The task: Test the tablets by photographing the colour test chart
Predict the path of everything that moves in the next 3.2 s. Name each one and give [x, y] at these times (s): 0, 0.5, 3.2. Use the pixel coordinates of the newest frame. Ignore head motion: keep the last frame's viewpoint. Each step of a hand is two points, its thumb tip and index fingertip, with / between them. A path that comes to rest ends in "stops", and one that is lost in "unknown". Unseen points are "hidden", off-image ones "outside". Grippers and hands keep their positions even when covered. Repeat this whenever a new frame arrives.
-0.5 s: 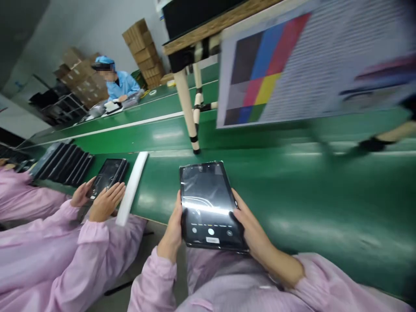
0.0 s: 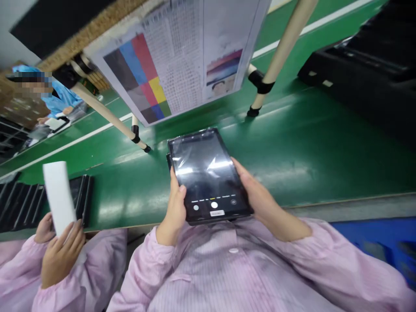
black tablet in protective film: [208, 175] [268, 171] [305, 208]
black tablet in protective film: hidden [195, 178] [202, 167]

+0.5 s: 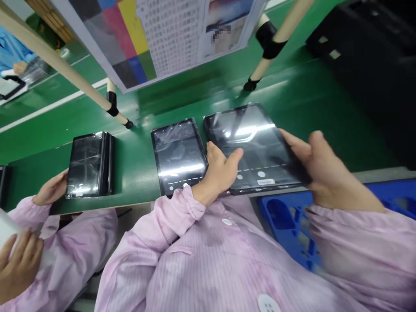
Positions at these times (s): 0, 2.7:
black tablet in protective film: [254, 149] [298, 190]
black tablet in protective film: [179, 158] [187, 145]
left hand: [238, 149]/[210, 142] [187, 204]/[117, 169]

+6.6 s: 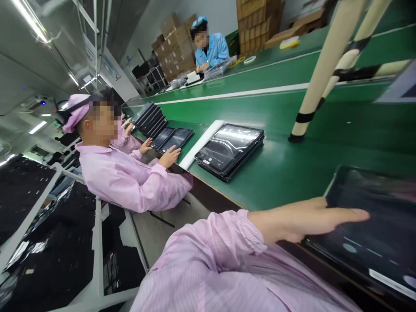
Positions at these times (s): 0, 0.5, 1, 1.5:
black tablet in protective film: [370, 230] outside hidden hidden

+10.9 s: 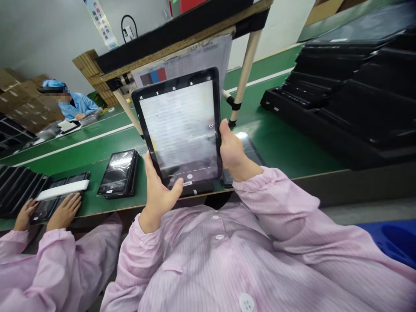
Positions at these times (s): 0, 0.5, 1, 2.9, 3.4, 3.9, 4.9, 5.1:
black tablet in protective film: [181, 134] [179, 131] [179, 131] [175, 130] [176, 131] [177, 156] [190, 168] [190, 168]
left hand: [181, 177]/[149, 151] [194, 176]/[150, 156] [198, 178]/[150, 156] [191, 183]/[144, 167] [194, 184]/[139, 165] [149, 171]/[146, 159] [169, 168]/[167, 163] [171, 172]/[171, 165]

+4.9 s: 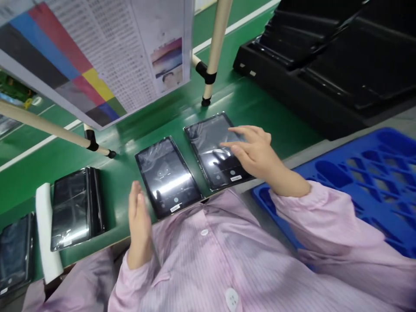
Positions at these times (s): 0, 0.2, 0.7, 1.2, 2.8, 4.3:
black tablet in protective film: [218, 152] [218, 152] [218, 152] [218, 152] [234, 150] [235, 151]
left hand: [139, 193]/[135, 181] [142, 199]/[141, 185] [160, 187]/[159, 176] [171, 185]/[173, 173] [145, 187]/[141, 178] [212, 146]/[191, 131]
right hand: [231, 145]/[219, 147] [223, 150]/[214, 150] [245, 143]/[234, 145] [250, 141]/[238, 143] [241, 128]/[242, 131] [270, 142]/[257, 118]

